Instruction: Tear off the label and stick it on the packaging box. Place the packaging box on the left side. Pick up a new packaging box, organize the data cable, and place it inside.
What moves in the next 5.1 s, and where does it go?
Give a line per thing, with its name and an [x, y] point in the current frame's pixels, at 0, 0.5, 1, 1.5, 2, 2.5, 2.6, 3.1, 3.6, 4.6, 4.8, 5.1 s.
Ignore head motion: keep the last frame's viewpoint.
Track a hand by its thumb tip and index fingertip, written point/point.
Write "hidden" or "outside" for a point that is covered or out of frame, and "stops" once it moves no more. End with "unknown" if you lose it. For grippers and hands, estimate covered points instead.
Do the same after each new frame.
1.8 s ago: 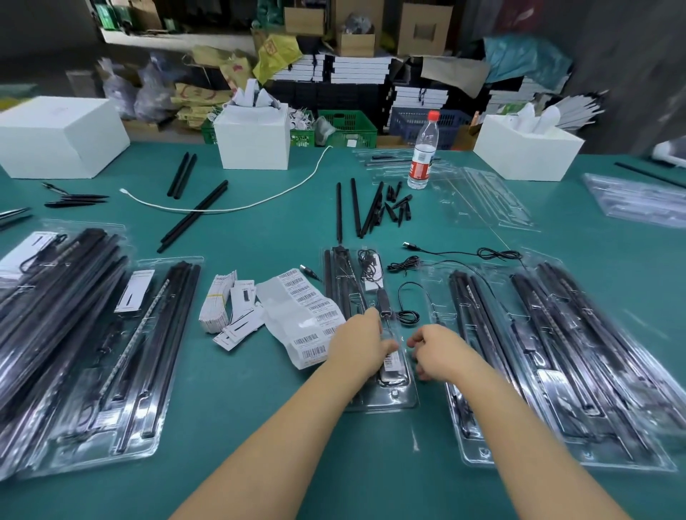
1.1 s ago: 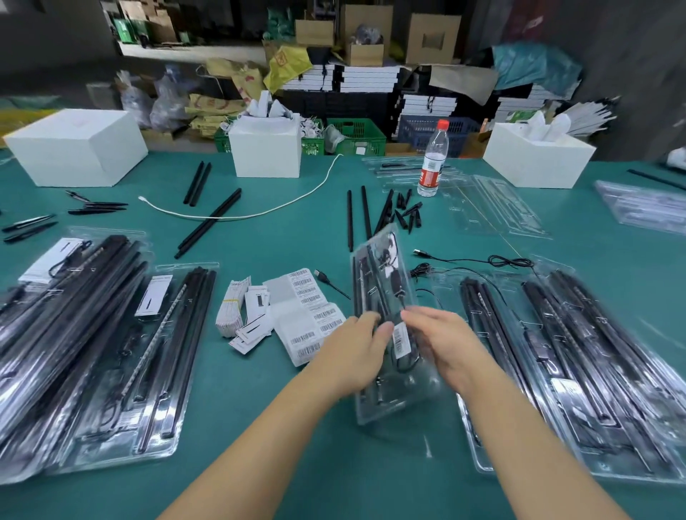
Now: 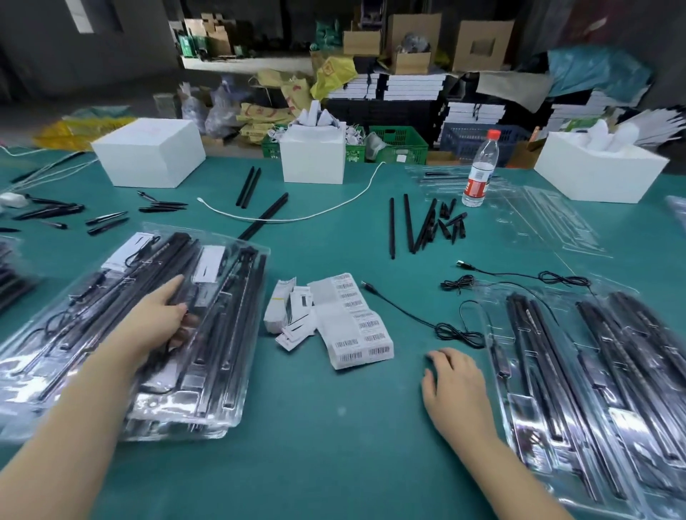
clear blister pack of black rods: [552, 386] [552, 386] [552, 386] [555, 386] [504, 400] [490, 407] [490, 407] [487, 399] stops
coiled black USB cable: [459, 335] [459, 335] [459, 335] [459, 335] [420, 353] [415, 347] [413, 338] [391, 301] [387, 303] [409, 319] stops
left hand: [181, 307]/[179, 276] [203, 327]/[210, 315] [226, 319]/[216, 306] [378, 317]/[390, 309] [401, 350]/[397, 312] [400, 330]/[407, 327] [400, 321]/[409, 321] [380, 284]/[389, 287] [367, 289]/[363, 282] [389, 325]/[404, 318] stops
right hand: [430, 374]/[431, 359] [431, 376]/[431, 361] [430, 371]/[430, 356] [462, 363]/[501, 329] [425, 386]/[441, 348] [432, 375]/[450, 371] [427, 377]/[453, 370] [427, 340]/[438, 324] [391, 304]/[387, 314] [408, 320]/[397, 315] stops

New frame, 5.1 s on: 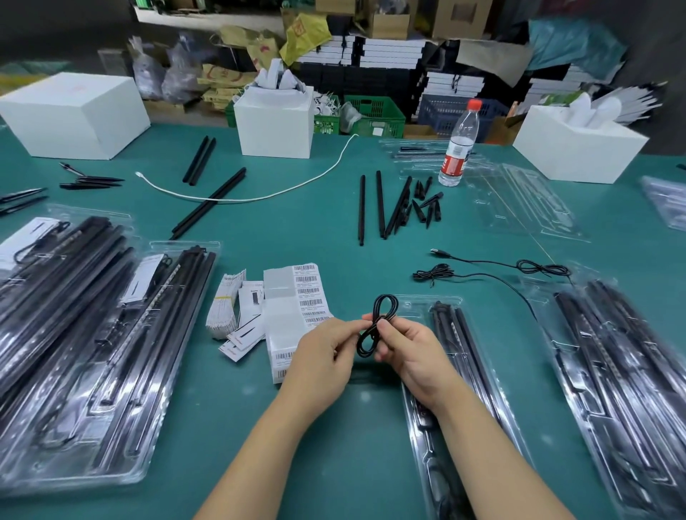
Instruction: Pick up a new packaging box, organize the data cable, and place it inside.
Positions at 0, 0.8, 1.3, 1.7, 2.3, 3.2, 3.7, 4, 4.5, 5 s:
coiled black USB cable: [376, 325] [382, 320] [368, 327] [370, 328] [374, 322] [376, 317] [360, 306] [362, 275] [382, 311] [383, 313]
left hand: [354, 335]/[374, 321] [347, 342]/[353, 323] [347, 322]/[356, 323] [357, 331]/[360, 334] [367, 333]/[362, 353] [376, 325]/[392, 321] [368, 319]/[372, 329] [365, 288]/[373, 296] [361, 317]/[369, 316] [380, 314]/[367, 323]
right hand: [377, 324]/[361, 319] [383, 320]/[371, 317] [368, 333]/[355, 332] [371, 331]/[359, 329] [372, 332]/[361, 326] [380, 325]/[367, 338] [388, 332]/[381, 300] [394, 317]/[372, 300] [387, 322]/[392, 308] [394, 323]/[386, 299]

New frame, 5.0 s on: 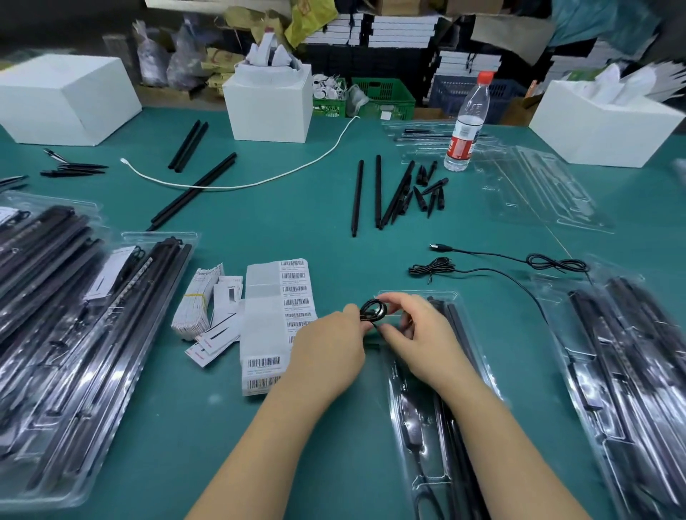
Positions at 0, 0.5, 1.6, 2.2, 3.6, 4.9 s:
coiled black USB cable: [371, 313] [364, 311] [397, 322] [403, 323] [405, 325] [423, 318]
left hand: [367, 315]/[351, 325] [368, 316]/[367, 332] [384, 332]/[388, 335] [382, 347]/[392, 314] [400, 367]/[399, 350] [411, 357]/[421, 335]
right hand: [382, 326]/[374, 299] [380, 335]/[386, 295] [395, 324]/[391, 290] [393, 326]/[387, 291] [389, 324]/[388, 292] [411, 311]/[400, 294]

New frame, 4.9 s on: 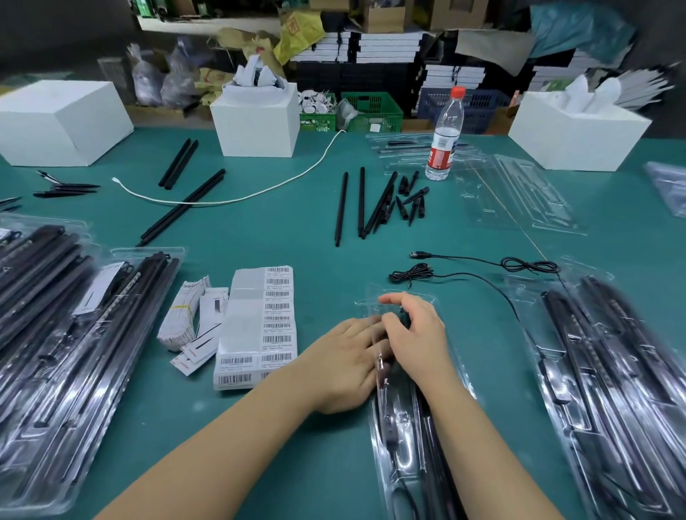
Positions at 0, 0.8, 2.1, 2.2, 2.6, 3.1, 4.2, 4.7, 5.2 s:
coiled black USB cable: [399, 322] [399, 323] [389, 326] [388, 327] [384, 328] [379, 327] [374, 336] stops
left hand: [388, 359]/[399, 338] [384, 355]/[392, 333] [380, 370]/[393, 340] [380, 372]/[392, 343] [378, 374]/[389, 349] [367, 393]/[364, 380] [369, 386]/[376, 350] [357, 378]/[365, 376] [342, 393]/[345, 382]
right hand: [387, 315]/[376, 299] [390, 315]/[379, 297] [383, 317]/[374, 303] [383, 317]/[373, 303] [380, 318]/[373, 306] [377, 320]/[371, 309] [376, 344]/[371, 318] [379, 345]/[373, 316] [377, 348]/[387, 321]

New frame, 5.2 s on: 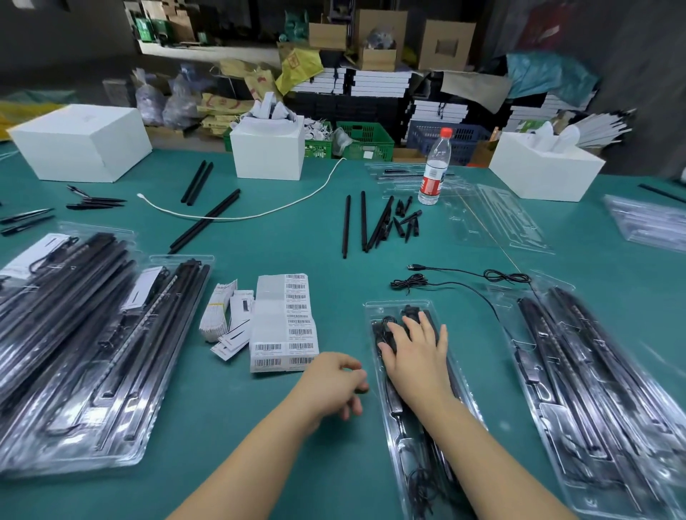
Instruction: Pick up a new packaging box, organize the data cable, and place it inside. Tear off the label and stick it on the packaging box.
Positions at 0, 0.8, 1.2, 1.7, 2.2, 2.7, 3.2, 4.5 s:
small white label card: hidden hidden hidden hidden [338, 332] [355, 355] [368, 341] [371, 351]
clear blister pack of black rods: [576, 390] [576, 390] [576, 390] [576, 390] [576, 390] [576, 390] [576, 390] [513, 385]
left hand: [357, 374]/[358, 367] [230, 323]/[237, 323] [237, 328]/[238, 320] [230, 305]/[226, 314] [327, 323]/[335, 328] [344, 345]/[351, 320] [385, 349]/[365, 337] [381, 348]/[362, 333]
right hand: [383, 340]/[391, 319] [386, 337]/[382, 323] [361, 345]/[383, 322] [367, 351]/[384, 321] [369, 348]/[384, 320] [373, 340]/[383, 323] [398, 331]/[393, 318] [537, 349]/[534, 325]

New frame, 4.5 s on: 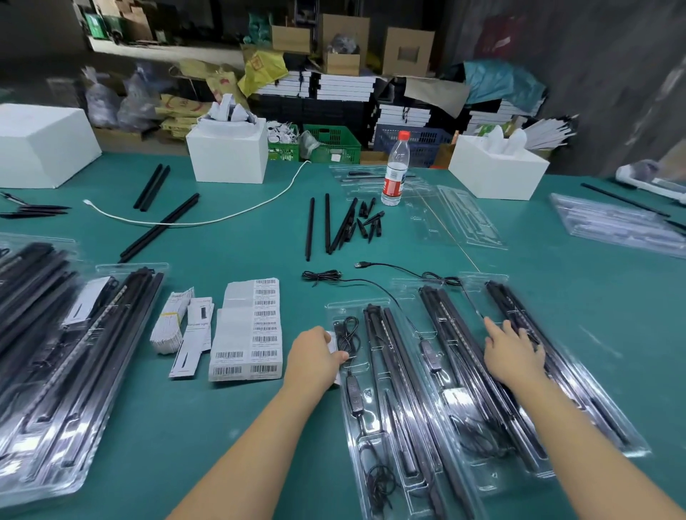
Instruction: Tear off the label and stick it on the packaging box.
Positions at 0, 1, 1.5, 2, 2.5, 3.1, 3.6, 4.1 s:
small white label card: [333, 352] [323, 342] [294, 348] [310, 346] [318, 346] [328, 339] [333, 337] [340, 333]
left hand: [343, 349]/[325, 335] [326, 339]/[322, 343] [286, 342]/[289, 320] [305, 341]/[305, 328] [313, 344]/[317, 331] [317, 335]/[326, 332] [328, 319]/[333, 325] [330, 317]/[336, 324]
right hand: [490, 339]/[488, 317] [334, 334]/[335, 318] [315, 347]/[332, 322] [329, 340]/[339, 318] [330, 337]/[340, 316] [333, 336]/[340, 317] [331, 335]/[338, 319] [323, 337]/[338, 325]

